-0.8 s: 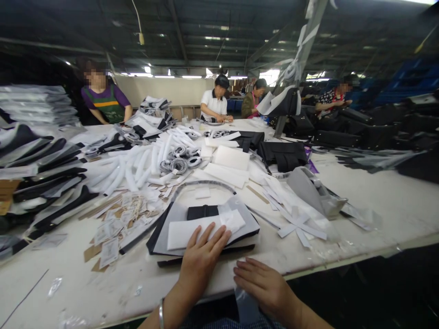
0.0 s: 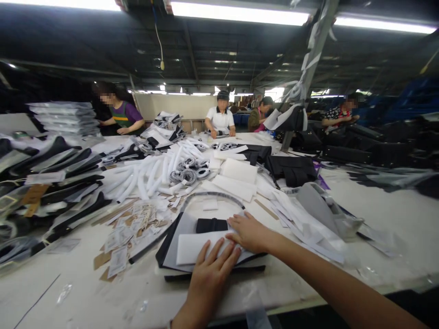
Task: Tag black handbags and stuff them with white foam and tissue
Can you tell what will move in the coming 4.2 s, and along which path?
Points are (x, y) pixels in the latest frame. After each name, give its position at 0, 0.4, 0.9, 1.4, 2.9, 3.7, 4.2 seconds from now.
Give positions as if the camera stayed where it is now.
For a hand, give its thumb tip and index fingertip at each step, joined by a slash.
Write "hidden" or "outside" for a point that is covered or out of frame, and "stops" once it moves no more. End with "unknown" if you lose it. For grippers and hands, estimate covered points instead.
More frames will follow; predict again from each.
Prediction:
translucent tissue strip: (243, 251) (244, 251) (243, 246) (243, 245) (240, 242) (244, 251) (245, 257)
right hand: (227, 235)/(225, 223) (229, 233)/(232, 234) (236, 227)/(235, 228) (257, 247)/(242, 246) (251, 246)/(241, 245) (265, 282)/(249, 271) (264, 321)/(247, 314)

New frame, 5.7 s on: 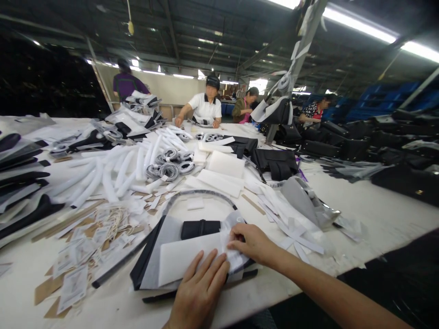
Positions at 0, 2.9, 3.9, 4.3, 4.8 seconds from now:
right hand: (230, 245)/(234, 245) (349, 248)/(339, 245) (228, 245)/(230, 239) (226, 248)/(228, 230) (222, 212)/(223, 209)

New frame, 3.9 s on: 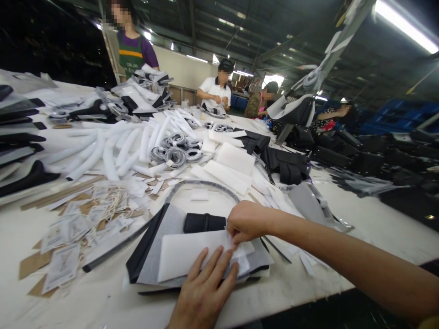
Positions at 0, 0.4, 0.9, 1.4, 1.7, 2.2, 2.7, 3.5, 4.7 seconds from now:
black handbag with white foam and tissue cover: (199, 251) (199, 251) (199, 251) (199, 251) (199, 251) (199, 251) (199, 251) (199, 251) (202, 238)
translucent tissue strip: (239, 256) (238, 248) (240, 249) (238, 247) (236, 244) (236, 245) (237, 243) (240, 244) (234, 242)
left hand: (232, 284)/(240, 266) (234, 279)/(239, 267) (232, 281)/(239, 268) (232, 281)/(239, 266) (234, 283)/(242, 264) (233, 283)/(241, 268) (234, 283)/(241, 268) (194, 254)/(201, 250) (170, 280)/(194, 256)
right hand: (233, 245)/(236, 239) (230, 248)/(233, 228) (228, 208)/(229, 205) (230, 245)/(214, 215) (227, 229)/(217, 212) (238, 228)/(221, 221) (240, 226)/(224, 219) (236, 268)/(226, 244) outside/(207, 319)

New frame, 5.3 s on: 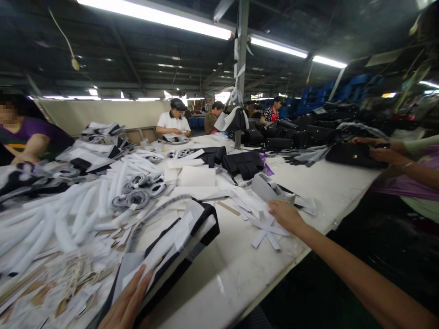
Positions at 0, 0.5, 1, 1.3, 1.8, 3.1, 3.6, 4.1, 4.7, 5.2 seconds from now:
black handbag with white foam and tissue cover: (170, 258) (166, 253) (169, 247) (165, 242) (171, 234) (201, 268) stops
translucent tissue strip: (193, 241) (187, 233) (181, 227) (173, 229) (181, 220) (223, 266) (219, 262) stops
translucent tissue strip: hidden (260, 195) (217, 291) (213, 310) (204, 321) (184, 236) (168, 305) (181, 283) (172, 256) (165, 249)
right hand: (270, 208)/(266, 206) (259, 194)/(254, 193) (213, 264)/(210, 252) (190, 293)/(182, 265) (179, 280)/(167, 270) (176, 221)/(177, 223) (170, 263)/(175, 276) (173, 268)/(168, 258) (168, 232)/(164, 232) (166, 243)/(161, 229)

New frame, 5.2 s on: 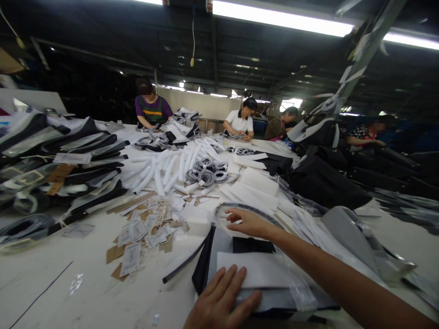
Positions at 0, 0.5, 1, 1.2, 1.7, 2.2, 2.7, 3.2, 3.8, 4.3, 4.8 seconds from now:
translucent tissue strip: (225, 233) (223, 236) (224, 237) (225, 234) (234, 230) (235, 229) (230, 228) (229, 227) (229, 233) (233, 252) (234, 254)
right hand: (228, 228)/(223, 213) (222, 228)/(218, 220) (223, 231)/(215, 227) (224, 219)/(220, 222) (227, 219)/(222, 215) (234, 218)/(227, 211) (226, 215)/(226, 215) (225, 213)/(227, 213) (227, 215)/(223, 217) (235, 251)/(233, 256) (238, 268)/(232, 272)

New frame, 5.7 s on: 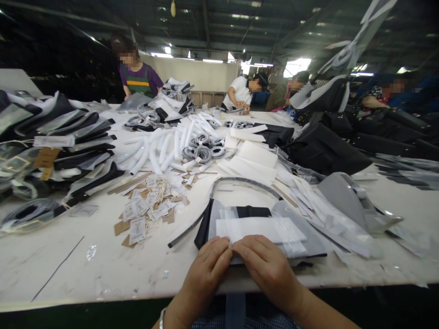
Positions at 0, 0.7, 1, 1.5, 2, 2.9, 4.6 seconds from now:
left hand: (226, 262)/(233, 251) (230, 265)/(235, 245) (228, 264)/(237, 250) (227, 264)/(241, 253) (226, 261)/(240, 249) stops
right hand: (242, 252)/(231, 248) (243, 265)/(233, 257) (245, 263)/(237, 261) (237, 213)/(230, 209) (225, 211)/(221, 216) (246, 301)/(232, 291) unknown

